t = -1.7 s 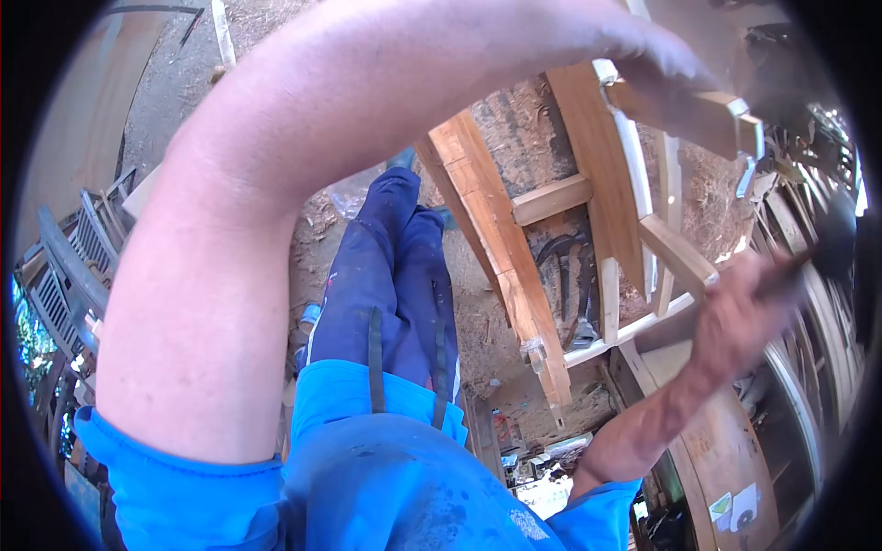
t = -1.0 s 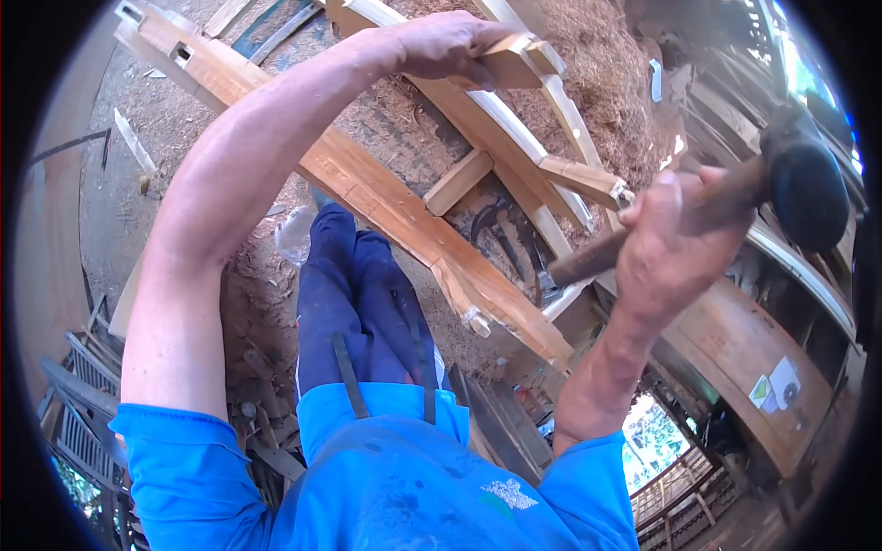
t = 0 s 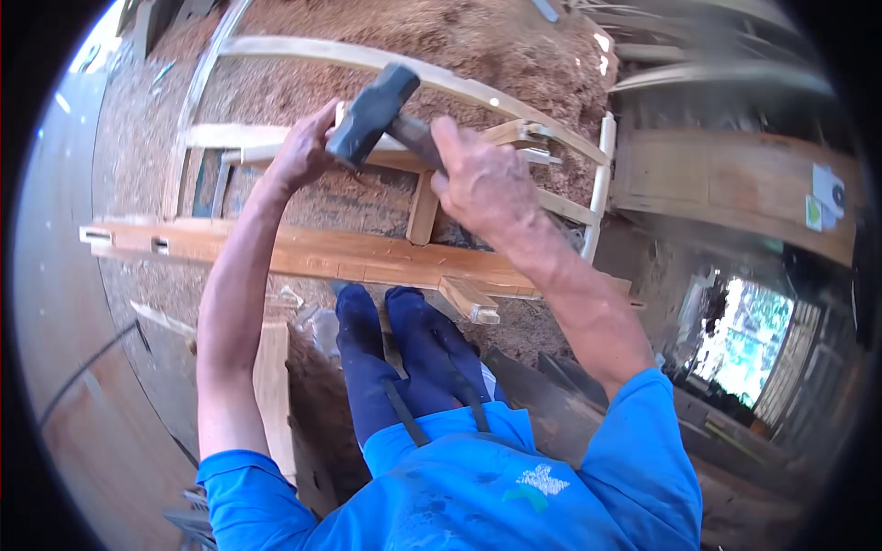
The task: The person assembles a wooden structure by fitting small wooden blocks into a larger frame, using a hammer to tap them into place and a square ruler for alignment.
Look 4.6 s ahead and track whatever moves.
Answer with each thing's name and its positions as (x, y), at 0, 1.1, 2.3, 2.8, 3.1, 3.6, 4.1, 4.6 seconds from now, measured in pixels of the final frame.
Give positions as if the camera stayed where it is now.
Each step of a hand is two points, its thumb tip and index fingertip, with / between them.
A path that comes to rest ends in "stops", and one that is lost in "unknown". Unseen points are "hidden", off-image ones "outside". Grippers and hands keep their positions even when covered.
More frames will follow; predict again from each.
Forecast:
small sledgehammer: (402, 128) (507, 386) (510, 322) stops
wooden board with two short posts: (386, 152) (389, 145) (271, 361) (306, 300) (321, 288) (440, 298) (467, 266) (509, 265)
long wooden beam with a short post: (358, 258) (358, 258) (358, 258) (399, 259) (403, 257) (468, 258) stops
left hand: (349, 144)/(353, 103) (406, 163)/(398, 139) (320, 423)/(286, 421) (337, 381)/(311, 369) (347, 377)/(316, 357) (446, 310)/(433, 294) (477, 277)/(474, 267) (524, 283)/(530, 258)
right hand: (448, 172)/(457, 144) (533, 402)/(537, 391) (502, 340)/(510, 316) (473, 269)/(475, 250) (465, 256)/(469, 240) (544, 241)/(552, 228) (549, 245)/(547, 224) (555, 236)/(550, 227)

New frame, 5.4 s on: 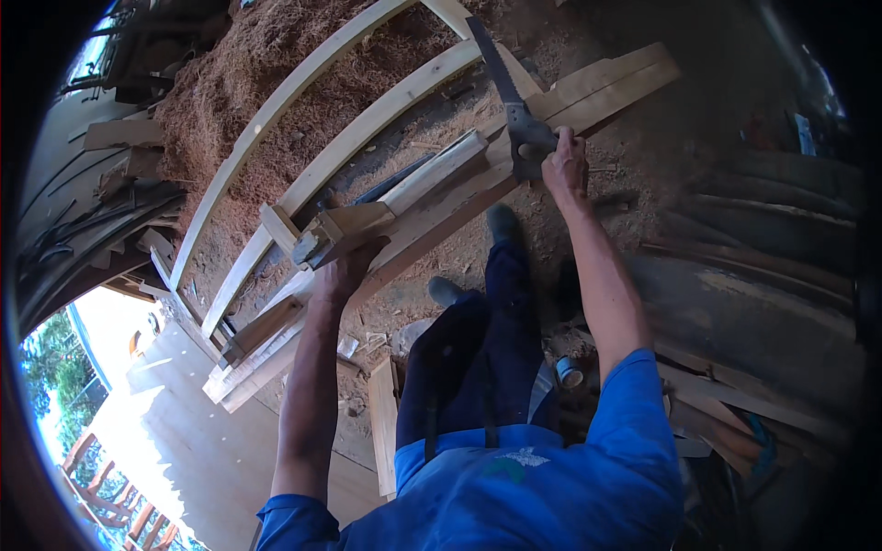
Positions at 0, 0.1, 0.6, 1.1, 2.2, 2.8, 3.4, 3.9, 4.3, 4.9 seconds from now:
wooden board with two short posts: (365, 241) (367, 238) (380, 237) (362, 227) (362, 227) (362, 227) (362, 227) (362, 227) (376, 227) (356, 194)
dark metal square ruler: hidden hidden hidden (337, 547) (384, 547) (375, 539) (229, 509) (271, 307) (288, 190) (316, 276)
left hand: (384, 243)/(374, 229) (380, 248)/(371, 234) (381, 251)/(366, 224) (452, 363)/(440, 352) (363, 541)/(382, 546) (358, 522)/(370, 527) (257, 479)/(246, 483) (327, 296)/(320, 281) (339, 274)/(337, 265) (345, 242)/(326, 229)
right hand: (554, 152)/(559, 133) (554, 163)/(561, 144) (553, 157)/(559, 135) (567, 322)/(556, 306) (551, 269)/(549, 246) (454, 315)/(447, 290) (522, 297)/(516, 277) (492, 218)/(482, 184) (415, 225)/(386, 191) (381, 222)/(350, 174)

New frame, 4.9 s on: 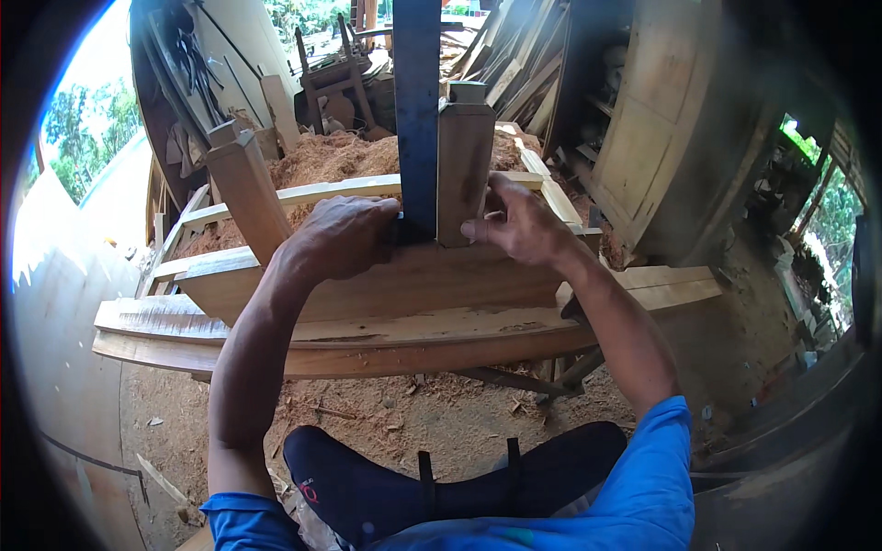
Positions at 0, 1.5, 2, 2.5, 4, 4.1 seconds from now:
small sledgehammer: hidden (576, 460) (588, 466) (668, 304) (657, 264) (661, 270)
wooden board with two short posts: (402, 280) (359, 253) (401, 274) (398, 276) (411, 260) (414, 262)
dark metal square ruler: (418, 138) (353, 149) (406, 168) (432, 129) (419, 228) (424, 239)
left hand: (391, 252)/(390, 221) (310, 208)/(324, 169) (365, 257)/(379, 208) (388, 262)/(387, 226) (378, 227)/(381, 189) (385, 228)/(387, 188)
right hand: (463, 223)/(468, 172) (564, 472)/(581, 460) (588, 468)/(590, 460) (662, 328)/(663, 305) (667, 268)/(674, 246) (670, 278)/(678, 258)

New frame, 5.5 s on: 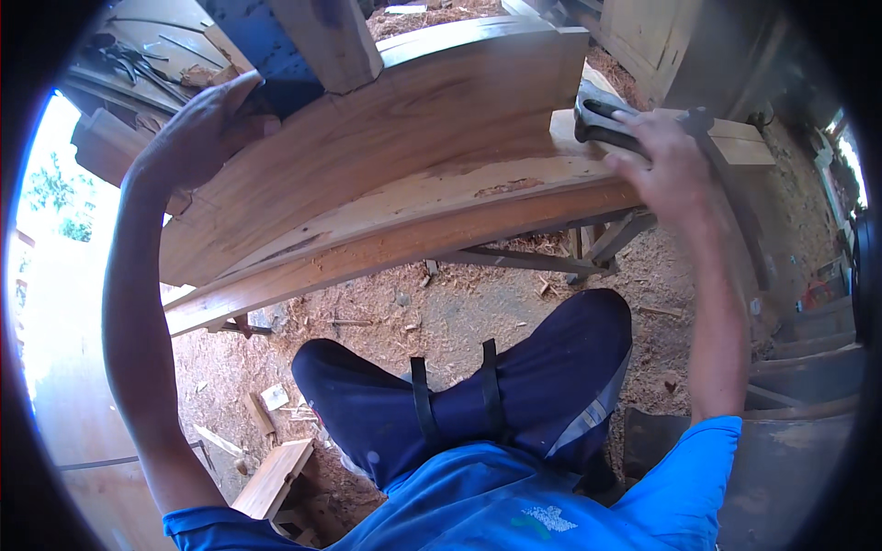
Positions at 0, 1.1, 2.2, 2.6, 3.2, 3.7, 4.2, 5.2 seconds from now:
small sledgehammer: (719, 163) (719, 163) (719, 163) (719, 163) (712, 185) (693, 173) (513, 128) (519, 149)
wooden board with two short posts: (365, 145) (328, 163) (328, 163) (341, 160) (390, 191) (392, 248) (484, 258) (631, 226)
hand saw with grey handle: (606, 113) (750, 90) hidden outside (762, 161) (739, 120) (518, 45) (620, 7)
dark metal square ruler: (265, 48) (204, 56) (335, 418) stops
left hand: (273, 122)/(254, 79) (212, 140)/(200, 123) (308, 367)/(299, 364) (338, 138)/(292, 108) (371, 155)/(322, 137) (435, 171)/(360, 183) (580, 159)/(497, 197) (694, 152)/(636, 181)
right hand: (619, 150)/(629, 112) (750, 172)/(771, 149) unknown

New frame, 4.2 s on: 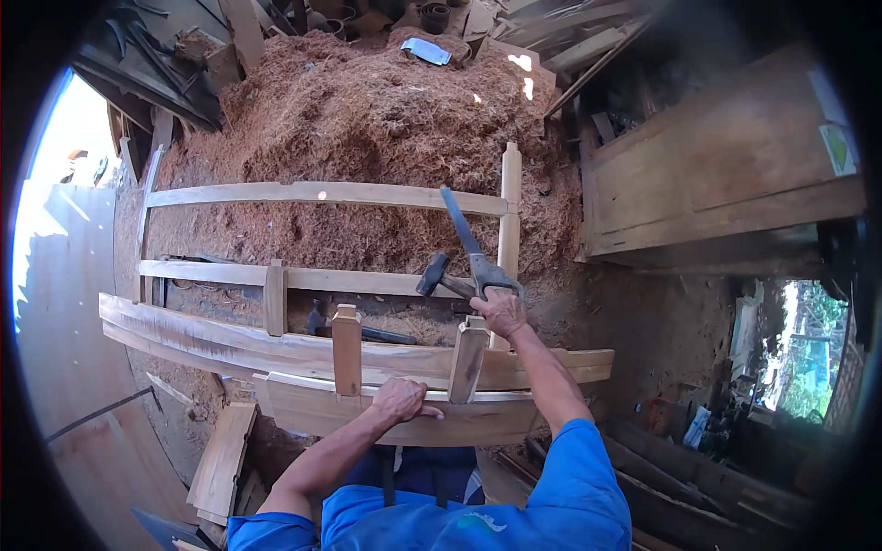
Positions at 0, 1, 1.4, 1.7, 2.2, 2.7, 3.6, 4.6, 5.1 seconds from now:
wooden board with two short posts: (400, 410) (476, 398) (494, 384) (493, 379) (492, 373) (491, 378) (494, 383) stops
hand saw with grey handle: (477, 262) (581, 246) (621, 362) (624, 386) (595, 375) (581, 363) (571, 355) (546, 344) (547, 343)
left hand: (444, 418)/(412, 399) (524, 391)/(490, 382) (535, 371)/(504, 358) (532, 366)/(507, 350) (527, 349)/(508, 345) (527, 352)/(511, 351) stops
right hand: (483, 309)/(479, 308) (568, 288)/(571, 282) (607, 381)/(628, 353) (618, 423)/(636, 396) (607, 406)/(612, 376) (601, 389)/(602, 367) (584, 370)/(581, 350) (561, 366)/(561, 345) (559, 361)/(558, 342)

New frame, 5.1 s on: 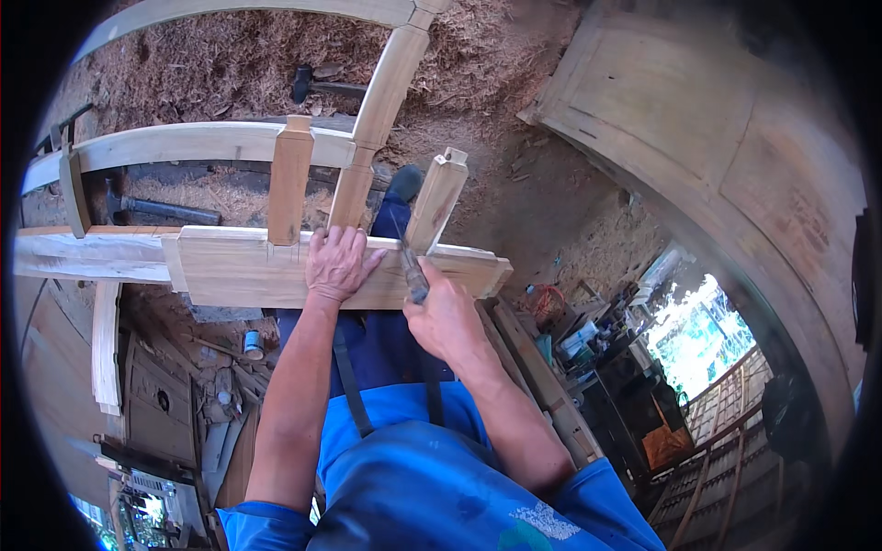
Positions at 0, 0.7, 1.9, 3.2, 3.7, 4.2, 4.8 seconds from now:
wooden board with two short posts: (338, 271) (339, 274) (350, 274) (358, 275) (354, 279) (359, 276) (362, 279)
hand saw with grey handle: (408, 259) (511, 387) (471, 301) (459, 296) (468, 310) (468, 308) (460, 295)
left hand: (380, 249)/(357, 238) (375, 249)/(354, 237) (369, 249)/(351, 235) (398, 230)/(383, 195) (416, 241)/(407, 203) stops
right hand: (416, 300)/(428, 258) (517, 452)/(543, 396) (484, 317)/(482, 328) (471, 327)/(468, 303) (479, 341)/(477, 335) (479, 336)/(476, 329) (468, 317)/(471, 323)

